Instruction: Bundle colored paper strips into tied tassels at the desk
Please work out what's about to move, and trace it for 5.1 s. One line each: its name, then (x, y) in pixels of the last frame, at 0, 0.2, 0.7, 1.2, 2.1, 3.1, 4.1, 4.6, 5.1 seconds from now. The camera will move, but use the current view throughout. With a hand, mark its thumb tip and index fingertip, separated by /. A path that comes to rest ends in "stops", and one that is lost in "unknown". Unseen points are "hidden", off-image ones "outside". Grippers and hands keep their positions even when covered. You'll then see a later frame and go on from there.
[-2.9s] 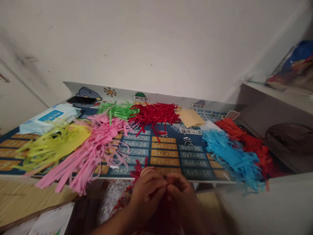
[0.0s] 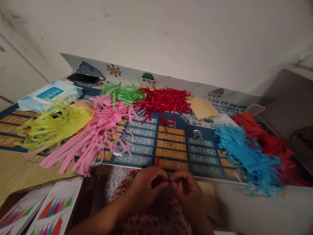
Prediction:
red fringed paper tassel: (161, 188) (160, 187) (161, 191) (162, 190) (158, 209) (153, 206) (156, 208) (130, 192) (130, 192)
thin white string: hidden hidden hidden hidden (224, 203) (174, 184) (161, 179) hidden hidden
left hand: (167, 183)/(168, 182) (167, 181)/(169, 182) (167, 186)/(170, 181) (165, 190)/(163, 192) (176, 196)/(174, 202) (164, 182)/(162, 181) (158, 191)/(160, 189) (161, 200)/(159, 204) (111, 127)/(117, 123)
right hand: (173, 182)/(173, 181) (172, 184)/(171, 179) (174, 186)/(171, 187) (179, 193)/(177, 192) (302, 225)/(302, 224) (180, 192)/(176, 194) (163, 181)/(162, 186) unknown

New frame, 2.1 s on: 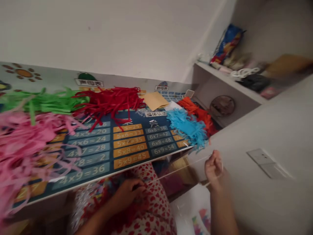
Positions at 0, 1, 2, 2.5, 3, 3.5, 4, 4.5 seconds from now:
red fringed paper tassel: (130, 210) (115, 210) (119, 212) (103, 202) stops
thin white string: (179, 170) (133, 177) (122, 179) hidden hidden hidden hidden hidden
left hand: (145, 187)/(144, 194) (121, 181)/(123, 181) (121, 192)/(122, 189) (133, 200)/(132, 204) (35, 152)/(46, 144) (2, 155)/(4, 162) (21, 159)/(28, 155) (25, 163)/(20, 168)
right hand: (215, 157)/(215, 157) (138, 181)/(136, 184) (124, 180)/(125, 185) unknown

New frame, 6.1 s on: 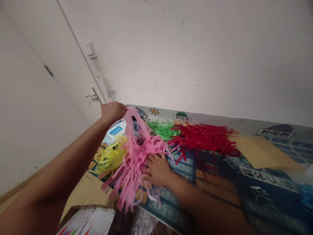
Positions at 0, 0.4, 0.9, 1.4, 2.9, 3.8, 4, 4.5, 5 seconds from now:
pink fringed paper sheet: hidden (153, 108) (190, 175) (210, 200) (205, 197) (200, 191) (199, 190) (199, 190) (202, 190)
right hand: (140, 174)/(146, 162) (142, 164)/(143, 153) (207, 176)/(188, 164) outside (218, 198)/(218, 207) (206, 183)/(207, 189) (206, 182)/(208, 189) (206, 181)/(210, 190) (212, 182)/(213, 182)

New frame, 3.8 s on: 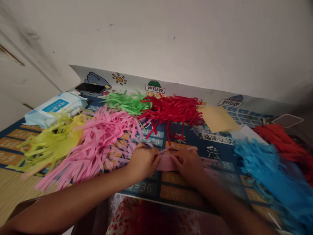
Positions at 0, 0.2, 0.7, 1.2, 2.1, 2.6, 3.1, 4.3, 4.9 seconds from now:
pink fringed paper sheet: (166, 162) (166, 160) (165, 160) (169, 160) (169, 160) (167, 157) (167, 158) (164, 156) (167, 155)
left hand: (159, 155)/(157, 158) (159, 152)/(156, 154) (159, 152)/(155, 154) (161, 162)/(162, 163) (164, 164)/(159, 163) (164, 161)/(161, 160) (161, 165)/(164, 164) (154, 153)/(153, 154) (161, 159)/(161, 157)
right hand: (172, 154)/(173, 158) (173, 153)/(174, 158) (172, 152)/(175, 159) (178, 151)/(178, 151) (178, 170)/(174, 165) (169, 160)/(171, 163) (172, 162)/(170, 165) (175, 151)/(179, 154) (171, 155)/(172, 154)

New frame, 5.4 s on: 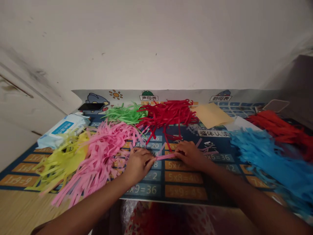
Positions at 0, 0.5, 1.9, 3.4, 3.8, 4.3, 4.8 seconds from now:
pink fringed paper sheet: (165, 157) (166, 156) (166, 156) outside (165, 229) outside (166, 233)
left hand: (156, 158)/(155, 161) (157, 157)/(160, 158) (159, 158)/(163, 157) (165, 223)/(169, 229) (166, 203)/(169, 210) (170, 201)/(173, 205) (171, 211)/(173, 217)
right hand: (175, 153)/(177, 155) (174, 155)/(175, 156) (172, 156)/(172, 158) (194, 163)/(192, 161) (198, 134)/(196, 135) (175, 207)/(177, 207) (177, 214)/(179, 214)

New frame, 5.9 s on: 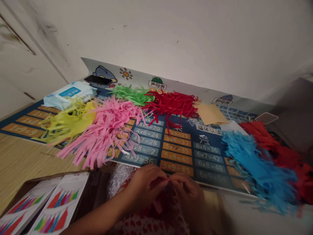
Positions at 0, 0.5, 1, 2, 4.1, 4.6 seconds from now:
pink fringed paper sheet: (159, 196) (165, 201) (156, 204) (170, 199) (132, 199) hidden
left hand: (167, 181)/(168, 180) (171, 186)/(171, 188) (161, 192)/(160, 196) (179, 195)/(174, 200) (122, 158)/(126, 154) (73, 135)/(74, 135)
right hand: (172, 179)/(168, 182) (175, 187)/(172, 190) (188, 202)/(186, 206) outside unknown

